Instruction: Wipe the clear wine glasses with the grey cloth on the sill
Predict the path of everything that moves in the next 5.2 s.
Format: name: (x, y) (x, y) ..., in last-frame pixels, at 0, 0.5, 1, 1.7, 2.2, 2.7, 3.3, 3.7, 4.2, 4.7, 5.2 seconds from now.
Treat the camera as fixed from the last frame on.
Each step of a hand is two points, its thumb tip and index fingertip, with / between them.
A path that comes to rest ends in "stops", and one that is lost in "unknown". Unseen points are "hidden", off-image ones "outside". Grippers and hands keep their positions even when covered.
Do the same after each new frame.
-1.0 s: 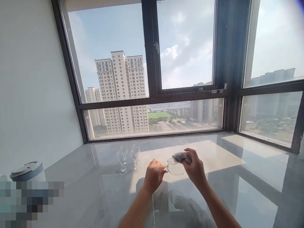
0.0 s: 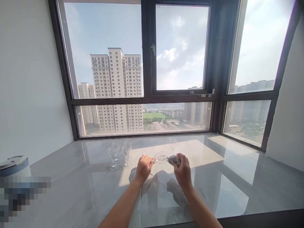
grey cloth: (174, 160) (174, 161) (169, 165) (167, 163) (184, 157) (195, 152) (172, 158) (162, 164) (160, 166) (166, 162) (163, 167)
clear wine glass: (160, 158) (162, 161) (163, 166) (163, 159) (163, 160) (175, 150) stops
clear wine glass: (126, 154) (126, 154) (126, 154) (126, 154) (126, 154) (126, 154) (126, 154) (138, 155) (154, 157) (159, 168) (153, 161)
left hand: (152, 161)/(155, 162) (152, 163)/(156, 165) (157, 167)/(156, 172) (161, 167)/(161, 172) (166, 167)/(166, 169) (178, 161)/(178, 158) (121, 163)/(121, 161) unknown
right hand: (177, 162)/(177, 155) (176, 164)/(175, 156) (173, 167)/(171, 157) (172, 164)/(173, 156) (188, 156)/(189, 150) (197, 152)/(204, 148) (174, 158)/(179, 152) (165, 167)/(165, 158) (165, 171)/(160, 163) (168, 164)/(171, 158) (165, 168)/(166, 158)

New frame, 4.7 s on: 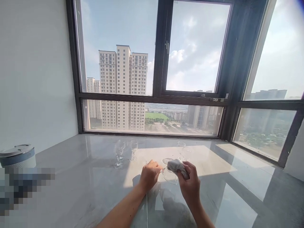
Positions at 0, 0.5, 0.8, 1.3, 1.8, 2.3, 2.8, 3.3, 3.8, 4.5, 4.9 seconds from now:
grey cloth: (177, 167) (173, 172) (171, 171) (176, 170) (179, 174) (215, 165) (225, 165) (209, 163) (179, 167) (168, 171) (177, 168)
clear wine glass: (169, 172) (163, 164) (165, 172) (166, 170) (172, 172) (182, 169) (194, 163) stops
clear wine glass: (118, 154) (118, 154) (118, 154) (118, 154) (118, 154) (118, 154) (118, 154) (118, 154) (118, 151) (165, 174) (165, 170)
left hand: (158, 170)/(162, 174) (154, 165)/(156, 169) (157, 171)/(159, 174) (156, 170)/(159, 171) (163, 174)/(165, 176) (176, 178)/(177, 183) (193, 170)/(194, 173) (164, 164)/(165, 166) (122, 158)/(116, 152) (158, 176)/(161, 178) (159, 175)/(161, 169)
right hand: (179, 170)/(183, 163) (176, 173)/(177, 163) (175, 174)/(175, 166) (179, 173)/(179, 163) (181, 173)/(180, 162) (216, 164)/(228, 166) (226, 163)/(241, 166) (209, 163)/(222, 160) (180, 170)/(183, 162) (175, 175)/(168, 164) (181, 173)/(178, 160)

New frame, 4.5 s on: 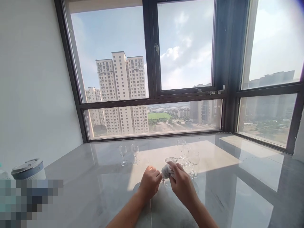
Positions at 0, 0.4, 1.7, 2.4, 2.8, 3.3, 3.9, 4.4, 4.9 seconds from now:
grey cloth: (167, 171) (176, 168) (171, 175) (226, 154) (209, 154) (171, 174) (171, 171) (191, 173) (194, 175)
clear wine glass: (165, 175) (166, 170) (148, 158) (173, 146) stops
clear wine glass: (135, 153) (135, 153) (135, 153) (135, 153) (135, 153) (134, 150) (170, 166) (183, 174) (179, 167)
left hand: (159, 177)/(163, 179) (160, 176)/(162, 170) (156, 163)/(160, 165) (174, 157)/(171, 153) (153, 154)/(154, 153) (136, 157)/(131, 154) (167, 165)/(165, 168) (176, 169)/(179, 170) (168, 165)/(172, 168)
right hand: (174, 175)/(167, 164) (180, 172)/(176, 159) (173, 170)/(176, 166) (229, 154)/(244, 156) (212, 154)/(223, 154) (177, 178)/(172, 169) (179, 179)/(173, 169) (195, 178)/(195, 170) (197, 180)/(196, 172)

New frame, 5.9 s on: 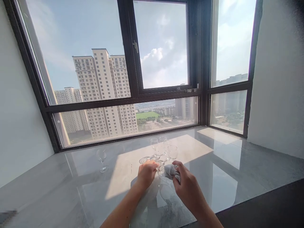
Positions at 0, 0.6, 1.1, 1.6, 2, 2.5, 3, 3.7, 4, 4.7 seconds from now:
grey cloth: (171, 172) (169, 172) (177, 165) (190, 162) (188, 161) (188, 163) (171, 165) (157, 167) (163, 163) (164, 165)
clear wine glass: (164, 170) (147, 156) (164, 165) (155, 156) (157, 151) stops
clear wine glass: (102, 159) (102, 159) (102, 159) (102, 159) (102, 159) (102, 158) (103, 157) (149, 166) (153, 168) (153, 167)
left hand: (156, 168)/(159, 172) (157, 160)/(159, 162) (156, 169)/(159, 171) (159, 166)/(160, 166) (160, 160)/(159, 157) (115, 161)/(113, 157) (108, 162)/(104, 159) (144, 169)/(146, 165) (146, 173)/(149, 170) (149, 172)/(150, 177)
right hand: (177, 177)/(172, 166) (169, 173)/(171, 165) (179, 169)/(178, 161) (189, 162)/(197, 158) (189, 161)/(194, 158) (188, 163)/(195, 158) (172, 167)/(177, 161) (160, 170)/(162, 162) (167, 166)/(167, 158) (168, 165)/(170, 157)

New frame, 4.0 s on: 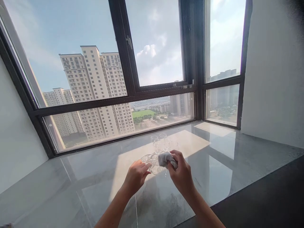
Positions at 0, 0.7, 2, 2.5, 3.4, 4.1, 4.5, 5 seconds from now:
grey cloth: (166, 160) (168, 161) (197, 150) (194, 154) (195, 155) stops
clear wine glass: (156, 165) (156, 164) (164, 152) (164, 153) stops
left hand: (149, 171)/(152, 167) (153, 170)/(153, 175) (167, 161)/(165, 162) (162, 162)/(158, 163) (196, 207)/(187, 206) (172, 170)/(167, 179) (157, 163)/(151, 155) (162, 164)/(160, 162)
right hand: (171, 162)/(170, 154) (172, 161)/(173, 152) (200, 152)/(206, 146) (197, 156)/(199, 150) (197, 156)/(199, 150) stops

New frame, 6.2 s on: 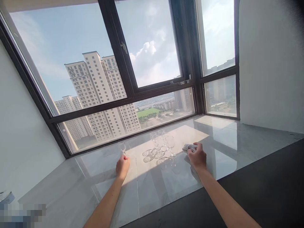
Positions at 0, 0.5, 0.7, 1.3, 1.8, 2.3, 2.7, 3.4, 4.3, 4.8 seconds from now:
clear wine glass: hidden hidden hidden hidden hidden hidden hidden hidden (160, 147) (134, 146)
clear wine glass: (171, 145) (171, 145) (171, 145) (171, 145) (171, 145) (171, 143) (151, 163) (123, 162) stops
clear wine glass: (158, 143) (159, 142) (158, 143) (121, 152) stops
left hand: (129, 157)/(129, 160) (160, 149)/(158, 148) (161, 153)/(159, 154) (126, 161)/(124, 165) (144, 164)/(142, 168) (175, 151)/(173, 151) (156, 173)/(154, 173) (128, 170)/(125, 176) (164, 158)/(162, 160) (138, 154)/(137, 154)

